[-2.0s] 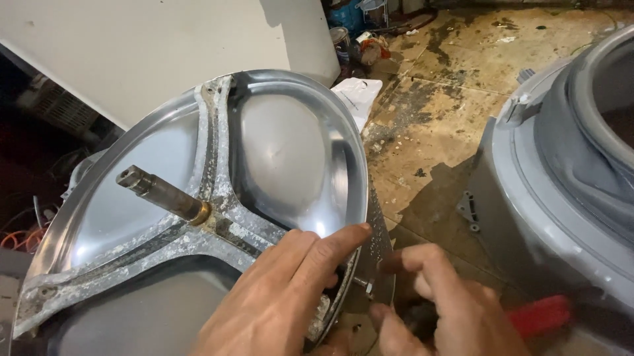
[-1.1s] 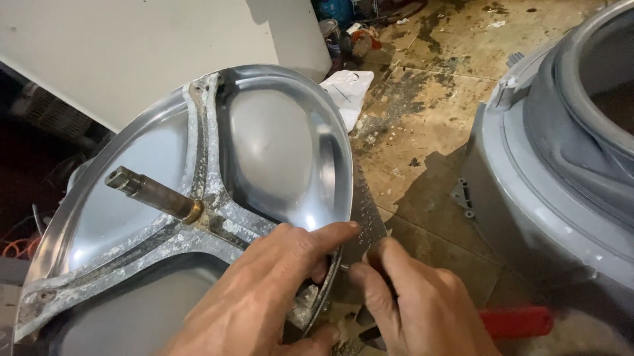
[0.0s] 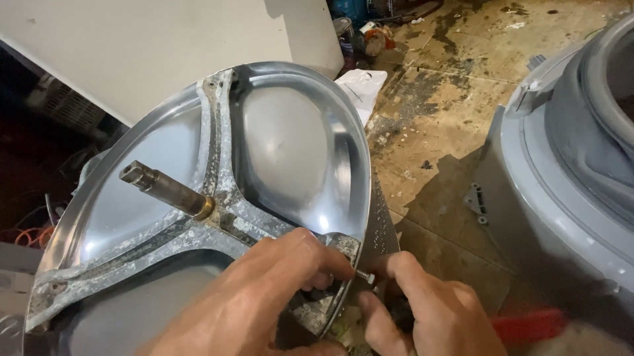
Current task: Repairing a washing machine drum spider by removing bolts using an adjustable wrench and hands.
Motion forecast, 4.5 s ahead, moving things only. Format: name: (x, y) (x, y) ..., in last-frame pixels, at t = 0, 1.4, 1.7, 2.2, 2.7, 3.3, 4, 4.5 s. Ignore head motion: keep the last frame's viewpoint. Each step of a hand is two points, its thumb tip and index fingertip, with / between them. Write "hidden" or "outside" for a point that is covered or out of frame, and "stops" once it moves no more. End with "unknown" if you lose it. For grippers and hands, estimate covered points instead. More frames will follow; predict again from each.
adjustable wrench with red handle: (507, 328) (514, 343) (524, 347) (521, 336) (514, 355) (417, 300) (440, 298) (454, 297)
small silver bolt: (365, 276) (360, 267) (364, 266) (366, 272) (370, 273) (363, 273) (362, 279) (383, 290)
steel washing machine drum with spider: (206, 216) (199, 217) (199, 217) (197, 220) (191, 221) (187, 220) (180, 223) (206, 229)
left hand: (338, 351)/(345, 286) (325, 352)/(339, 283) (323, 350)/(341, 280) (330, 341)/(335, 272) (316, 301)/(329, 265) (314, 296)/(326, 265) (318, 306)/(329, 274) (360, 303)/(368, 268)
right hand: (374, 305)/(381, 288) (377, 281)/(381, 286) (382, 282)/(383, 258) (387, 303)/(392, 268) (377, 287)/(385, 273) (384, 283)/(388, 262) (386, 293)/(386, 292) (458, 227)/(427, 251)

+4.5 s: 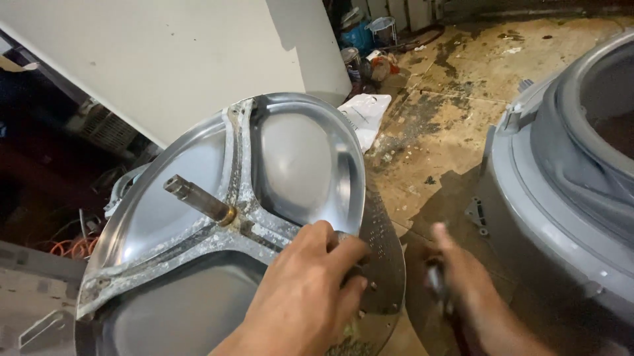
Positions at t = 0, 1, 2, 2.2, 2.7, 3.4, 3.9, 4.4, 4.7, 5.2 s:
adjustable wrench with red handle: (444, 295) (416, 282) (401, 253) (399, 257) (384, 277) (414, 248) (400, 250) (394, 262) (361, 279) (405, 264)
small silver bolt: (371, 285) (371, 285) (377, 250) (378, 251) (367, 260) (378, 247) (375, 247) (374, 252) (369, 257) (375, 253)
steel washing machine drum with spider: (236, 223) (267, 219) (289, 202) (296, 201) (300, 198) (292, 199) (290, 197) (287, 198) (288, 200) (287, 204)
left hand: (356, 287)/(364, 259) (378, 289)/(352, 230) (383, 269)/(358, 261) (385, 270)/(361, 263) (388, 266)/(369, 257) (391, 269)/(368, 249) (385, 269)/(365, 253) stops
right hand: (447, 232)/(422, 255) (417, 307)/(411, 294) (402, 284)/(407, 267) (399, 286)/(398, 273) (371, 296)/(355, 281) (412, 283)/(411, 265) (402, 281)/(400, 268) (388, 292)/(379, 276) (374, 294)/(353, 280) (402, 293)/(401, 277)

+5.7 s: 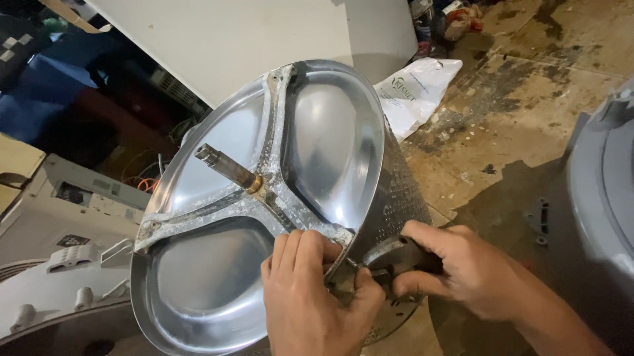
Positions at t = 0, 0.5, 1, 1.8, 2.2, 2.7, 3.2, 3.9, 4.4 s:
adjustable wrench with red handle: (402, 258) (389, 265) (349, 282) (396, 261) (379, 276) (394, 276) (386, 264) (392, 271) (383, 263)
right hand: (394, 297)/(395, 270) (381, 301)/(376, 270) (351, 312)/(345, 278) (385, 298)/(397, 278) (362, 290)/(354, 277) (375, 311)/(375, 285) (375, 300)/(380, 278) (374, 291)/(371, 284) (374, 291)/(369, 275)

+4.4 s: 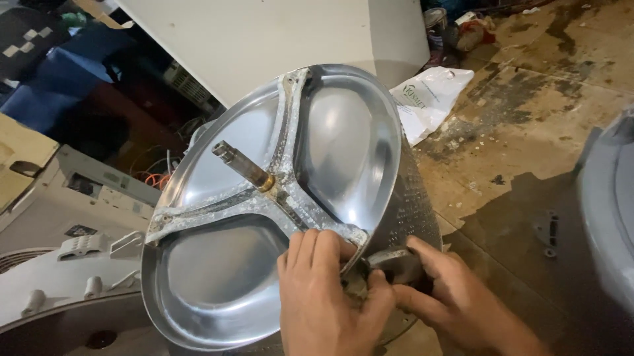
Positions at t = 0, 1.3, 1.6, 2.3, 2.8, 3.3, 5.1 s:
adjustable wrench with red handle: (398, 268) (400, 268) (401, 269) (367, 284) (413, 277) (414, 268) (378, 281)
steel washing machine drum with spider: (284, 201) (279, 202) (284, 199) (288, 201) (285, 200) (286, 197) (259, 214)
right hand: (389, 296)/(384, 280) (391, 304)/(386, 283) (393, 306)/(393, 288) (373, 311)/(364, 288) (405, 310)/(403, 298) (412, 301)/(413, 291) (396, 297)/(383, 291)

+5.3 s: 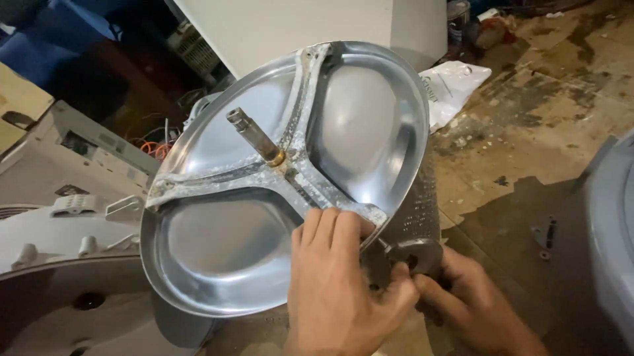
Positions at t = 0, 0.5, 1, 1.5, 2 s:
adjustable wrench with red handle: (418, 261) (416, 253) (367, 267) (427, 274) (450, 251)
right hand: (414, 285)/(406, 282) (408, 284)/(399, 270) (371, 297)/(359, 272) (413, 295)/(398, 279) (432, 284)/(445, 260)

